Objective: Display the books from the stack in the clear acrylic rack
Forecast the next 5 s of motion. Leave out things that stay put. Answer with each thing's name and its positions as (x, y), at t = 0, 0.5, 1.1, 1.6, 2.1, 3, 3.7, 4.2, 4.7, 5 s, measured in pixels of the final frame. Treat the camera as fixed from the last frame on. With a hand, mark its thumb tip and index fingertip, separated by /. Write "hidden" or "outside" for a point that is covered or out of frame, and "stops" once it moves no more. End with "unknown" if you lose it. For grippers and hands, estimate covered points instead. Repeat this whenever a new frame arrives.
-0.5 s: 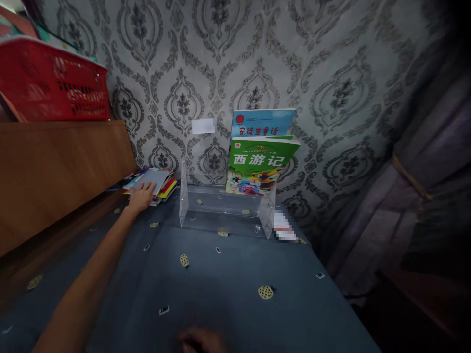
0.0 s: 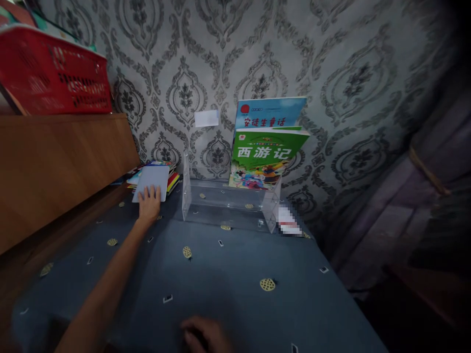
grey notebook: (152, 182) (154, 193) (156, 206) (158, 221) (166, 242) (194, 257) (247, 274) (241, 274) stops
left hand: (156, 198)/(158, 187) (159, 212)/(161, 201) (161, 223)/(163, 212) (162, 232)/(164, 226) (187, 249)/(182, 246) (180, 247)/(173, 243) (223, 266)/(219, 264) (225, 261)/(230, 252) (232, 260)/(238, 253) (217, 249)/(220, 244)
right hand: (180, 336)/(172, 329) (184, 334)/(175, 328) (181, 334)/(172, 333) (182, 338)/(172, 335) (182, 340)/(170, 338) (201, 323)/(192, 319) (234, 281)/(227, 276) (249, 264)/(250, 246) (252, 265)/(253, 248) (251, 265)/(254, 249)

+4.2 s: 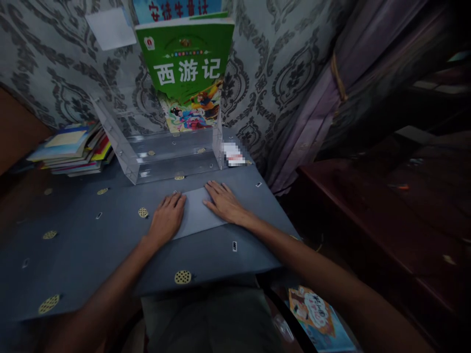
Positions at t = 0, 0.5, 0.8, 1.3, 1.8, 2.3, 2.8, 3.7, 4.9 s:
grey notebook: (198, 211) (198, 212) (196, 213) (196, 211) (199, 212) (198, 211) (195, 209) (193, 207) (194, 200)
left hand: (182, 206)/(186, 198) (188, 203)/(194, 195) (173, 200)/(177, 194) (173, 199)/(178, 194) (177, 202)/(180, 197) (210, 231)/(213, 220) (211, 230)/(212, 219) (201, 220)/(213, 212) (180, 216)/(188, 211)
right hand: (203, 201)/(203, 186) (205, 201)/(206, 187) (205, 201)/(207, 187) (197, 217)/(191, 208) (205, 204)/(202, 190) (210, 196)/(205, 189) (206, 205)/(196, 198) (213, 209)/(206, 209) (214, 205)/(210, 200)

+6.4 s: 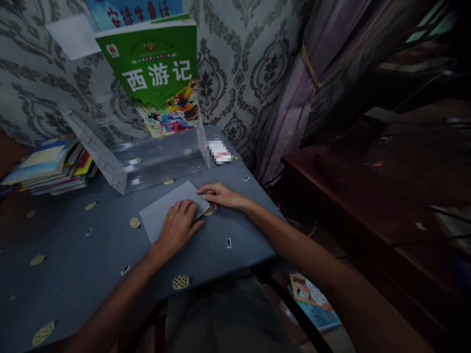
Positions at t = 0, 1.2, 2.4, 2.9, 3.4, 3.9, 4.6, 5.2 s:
left hand: (200, 219)/(198, 208) (197, 214)/(197, 208) (196, 214)/(198, 210) (196, 215)/(197, 211) (189, 218)/(192, 211) (165, 229)/(166, 218) (172, 246)/(174, 236) (169, 243)/(173, 237)
right hand: (200, 197)/(195, 195) (201, 196)/(195, 195) (201, 195)/(196, 195) (203, 194)/(196, 193) (206, 211)/(198, 207) (204, 200)/(196, 201) (195, 205)/(187, 206) (180, 231)/(170, 235)

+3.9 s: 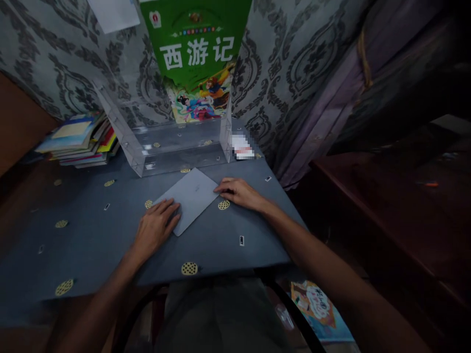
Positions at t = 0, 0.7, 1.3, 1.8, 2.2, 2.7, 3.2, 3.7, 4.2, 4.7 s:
grey notebook: (187, 199) (186, 198) (185, 199) (187, 198) (188, 202) (187, 207) (190, 200) (198, 183) (199, 178) (201, 164)
left hand: (179, 215)/(180, 205) (185, 233)/(186, 223) (182, 229)/(186, 225) (180, 211)/(184, 207) (181, 187)/(181, 180) (180, 184)/(179, 187) (177, 182)/(178, 178) (174, 183)/(182, 175) (182, 183)/(190, 178) (180, 174)/(181, 175)
right hand: (221, 193)/(212, 192) (211, 196)/(202, 197) (195, 220)/(184, 222) (190, 242)/(181, 244) (195, 216)/(188, 212) (206, 202)/(203, 189) (209, 194)/(206, 176) (225, 184)/(217, 173) (225, 186)/(216, 172) (221, 171)/(214, 161)

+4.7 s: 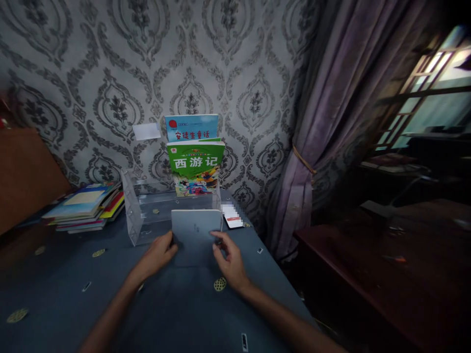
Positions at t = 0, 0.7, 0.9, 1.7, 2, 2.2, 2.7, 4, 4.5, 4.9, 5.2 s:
grey notebook: (197, 236) (194, 191) (194, 177) (197, 167) (199, 169) (201, 168) (201, 170) (197, 173) (195, 173) stops
left hand: (176, 245)/(176, 245) (178, 198)/(180, 194) (176, 182)/(178, 177) (174, 172)/(174, 169) (178, 173)/(179, 173) (177, 173)/(181, 171) (182, 175)/(185, 174) (179, 177)/(180, 175) (179, 176)/(178, 175) stops
right hand: (214, 244)/(208, 234) (211, 197)/(205, 188) (210, 182)/(205, 173) (212, 178)/(208, 171) (214, 178)/(211, 170) (215, 178)/(211, 170) (215, 178)/(211, 172) (211, 181)/(208, 173) (208, 182)/(206, 175) stops

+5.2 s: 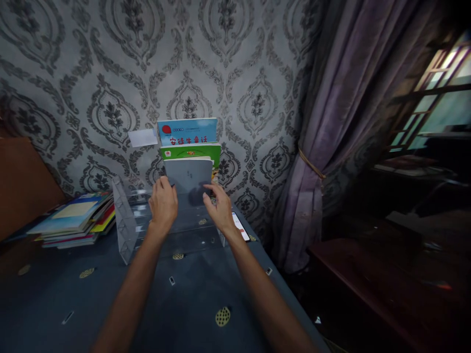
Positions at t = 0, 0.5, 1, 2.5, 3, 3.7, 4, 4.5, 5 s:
grey notebook: (189, 182) (196, 180) stops

